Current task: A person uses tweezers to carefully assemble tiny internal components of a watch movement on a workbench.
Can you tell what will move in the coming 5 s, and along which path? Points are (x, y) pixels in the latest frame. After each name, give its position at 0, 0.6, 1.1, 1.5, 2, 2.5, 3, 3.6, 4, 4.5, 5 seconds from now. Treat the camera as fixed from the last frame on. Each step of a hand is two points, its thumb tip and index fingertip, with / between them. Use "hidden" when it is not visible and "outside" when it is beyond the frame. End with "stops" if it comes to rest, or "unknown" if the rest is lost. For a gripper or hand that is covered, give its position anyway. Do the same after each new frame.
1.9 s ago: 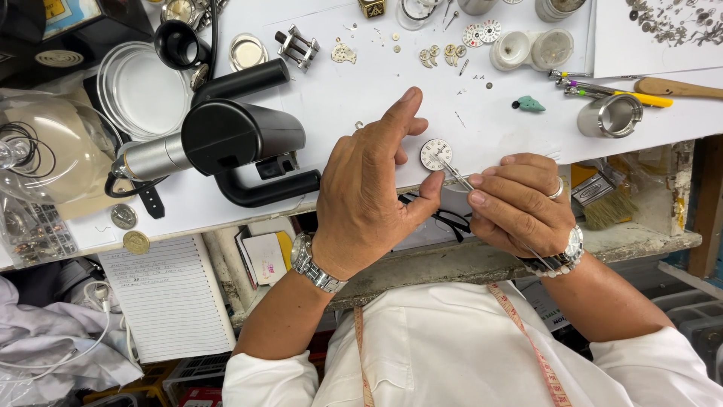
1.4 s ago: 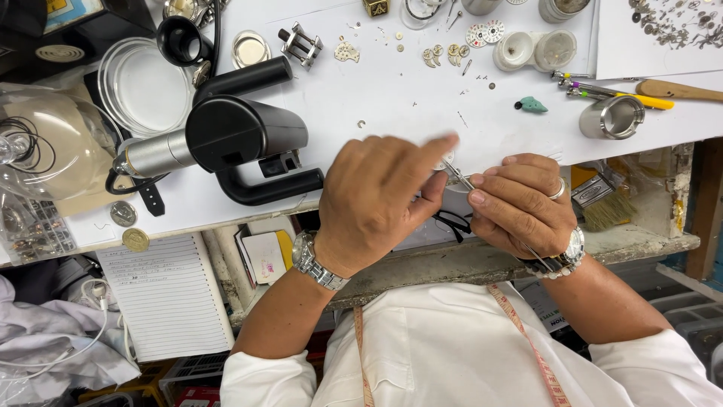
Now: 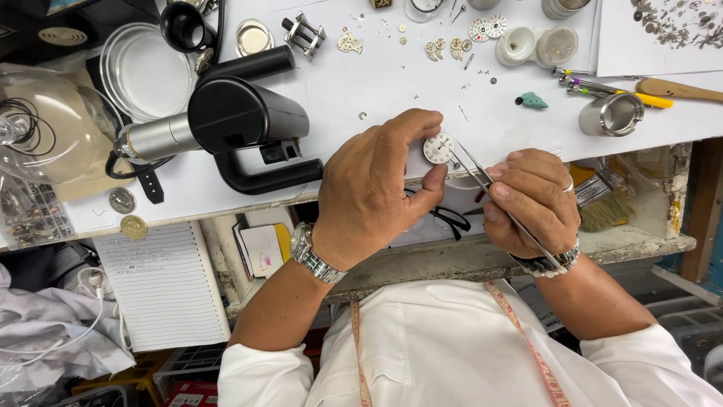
steel tweezers: (507, 206) (530, 202) (527, 206) (520, 211) (515, 208) (513, 208) (543, 205) (539, 209) (547, 209) (493, 213) (490, 209)
left hand: (437, 158)/(431, 122) (428, 157)/(412, 102) (432, 163)/(416, 105) (430, 163)/(417, 109) (430, 162)/(419, 107) (432, 162)/(419, 107) (431, 155)/(413, 93) (431, 155)/(416, 96) (456, 152)/(426, 109) (447, 155)/(425, 99) (448, 153)/(424, 101)
right hand: (494, 205)/(495, 190) (518, 217)/(524, 189) (508, 189)/(511, 187) (500, 191)/(493, 189) (495, 191)/(488, 184) (495, 188)/(488, 186) (519, 188)/(524, 179) (516, 188)/(519, 185) (515, 193)/(540, 189) (480, 193)/(481, 186) (477, 185)/(474, 185)

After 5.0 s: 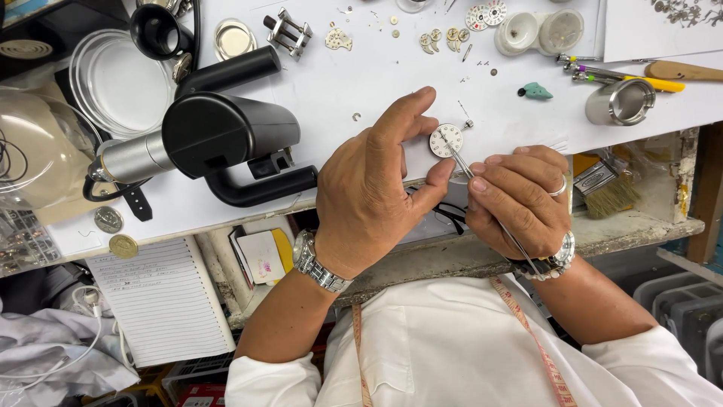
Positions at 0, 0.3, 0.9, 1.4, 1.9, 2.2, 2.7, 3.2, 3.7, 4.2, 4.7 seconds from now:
steel tweezers: (494, 209) (492, 209) (492, 214) (491, 212) (506, 215) (524, 213) (513, 219) (503, 212) (501, 215) (503, 215) (533, 215)
left hand: (446, 152)/(419, 101) (448, 152)/(420, 101) (450, 153)/(455, 156) (446, 149)/(449, 159) (455, 159)/(441, 137) (468, 157)/(426, 124) (440, 162)/(441, 112) (440, 162)/(435, 112) (440, 155)/(460, 155) (445, 154)/(459, 143) (442, 163)/(423, 98)
right hand: (478, 185)/(475, 185) (476, 187)/(476, 183) (476, 181)/(472, 184) (476, 186)/(471, 184) (487, 195)/(488, 187) (506, 207)/(511, 185) (487, 189)/(488, 186) (481, 188)/(480, 184) (479, 183)/(478, 183) (480, 187)/(481, 186) (511, 225)/(523, 191)

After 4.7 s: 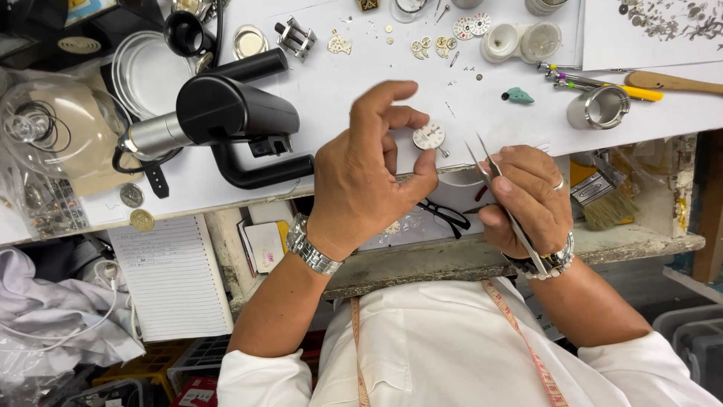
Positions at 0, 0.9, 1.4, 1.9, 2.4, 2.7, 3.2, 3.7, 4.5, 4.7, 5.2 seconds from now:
steel tweezers: (508, 207) (519, 199) (511, 197) (510, 197) (533, 195) (532, 197) (528, 182) (495, 167) (492, 167) (491, 167) (495, 162)
left hand: (427, 156)/(405, 93) (417, 159)/(403, 94) (420, 159)/(402, 95) (423, 161)/(403, 87) (420, 150)/(398, 79) (419, 149)/(399, 82) (434, 160)/(387, 108) (433, 167)/(380, 123) (434, 165)/(380, 119) (433, 165)/(380, 117) (428, 151)/(378, 87)
right hand: (488, 216)/(499, 184) (492, 174)/(480, 170) (487, 171)/(471, 170) (486, 172)/(474, 169) (499, 166)/(500, 165) (499, 171)/(500, 168) (498, 166)/(500, 150) (455, 156)/(456, 142) (457, 154)/(456, 139) (459, 154)/(454, 139) (452, 156)/(461, 137)

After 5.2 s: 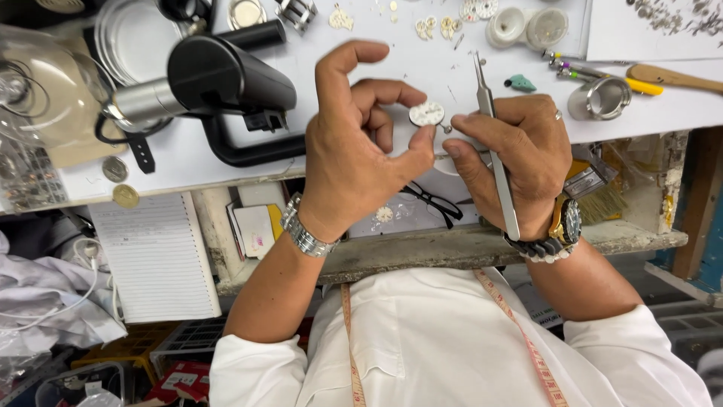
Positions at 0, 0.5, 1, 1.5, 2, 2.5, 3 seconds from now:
watch movement with round white dial: (426, 114) (433, 111) (444, 149) (422, 178) stops
steel tweezers: (496, 147) (503, 146) (520, 172) (502, 202) (500, 203) (503, 209) (501, 209)
left hand: (429, 133)/(382, 61) (430, 131)/(396, 58) (444, 175)/(390, 97) (410, 197)/(367, 118) (417, 217)/(361, 132) (417, 209)/(367, 125) (414, 204)/(367, 120)
right hand: (453, 139)/(463, 120) (461, 137)/(473, 122) (470, 153)/(473, 145) (450, 184)/(456, 172) (451, 190)/(457, 175) stops

